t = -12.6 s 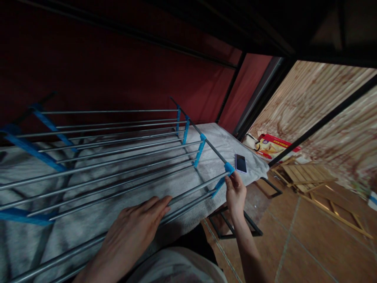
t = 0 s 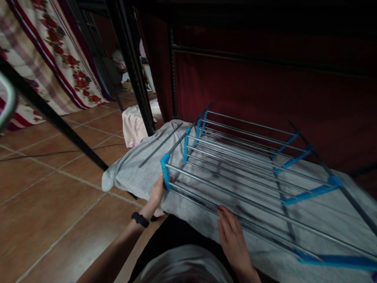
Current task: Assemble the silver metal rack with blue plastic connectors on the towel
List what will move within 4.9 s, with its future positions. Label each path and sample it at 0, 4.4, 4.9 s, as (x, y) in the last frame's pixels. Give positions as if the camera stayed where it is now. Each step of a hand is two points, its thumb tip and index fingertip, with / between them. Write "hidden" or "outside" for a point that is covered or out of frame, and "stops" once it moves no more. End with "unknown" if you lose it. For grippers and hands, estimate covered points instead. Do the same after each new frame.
silver metal rack with blue connectors: (242, 173) (243, 165) (243, 165)
silver metal rod: (160, 145) (244, 221) (244, 221)
right hand: (222, 224)/(216, 211) (265, 227)/(253, 222) (266, 226)/(254, 222)

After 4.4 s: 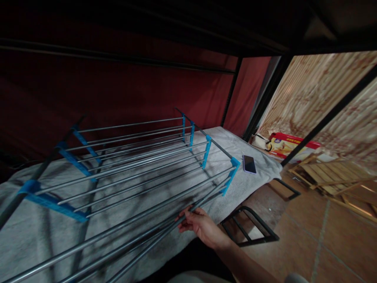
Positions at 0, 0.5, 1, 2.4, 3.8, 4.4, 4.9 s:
silver metal rack with blue connectors: (147, 173) (147, 173) (147, 173) (138, 186) (142, 184) (143, 185) (145, 183)
silver metal rod: (174, 226) (174, 226) (160, 239) hidden hidden hidden hidden
right hand: (188, 214)/(183, 217) (188, 212)/(184, 214) (150, 268)/(139, 270) (135, 247)/(126, 243) (143, 228)/(138, 227) (140, 235)/(134, 234) (144, 236)/(135, 234)

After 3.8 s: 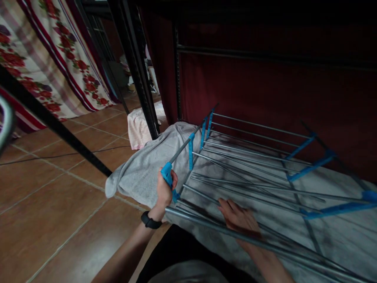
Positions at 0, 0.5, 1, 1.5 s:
left hand: (163, 167)/(175, 183) (170, 168)/(181, 180) (174, 168)/(188, 187) (176, 170)/(188, 190)
right hand: (222, 208)/(218, 203) (222, 213)/(215, 206) stops

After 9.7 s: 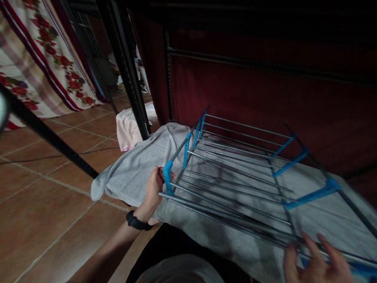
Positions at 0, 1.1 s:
left hand: (158, 165)/(168, 170) (165, 155)/(177, 163)
right hand: (281, 242)/(294, 229) (243, 212)/(232, 200)

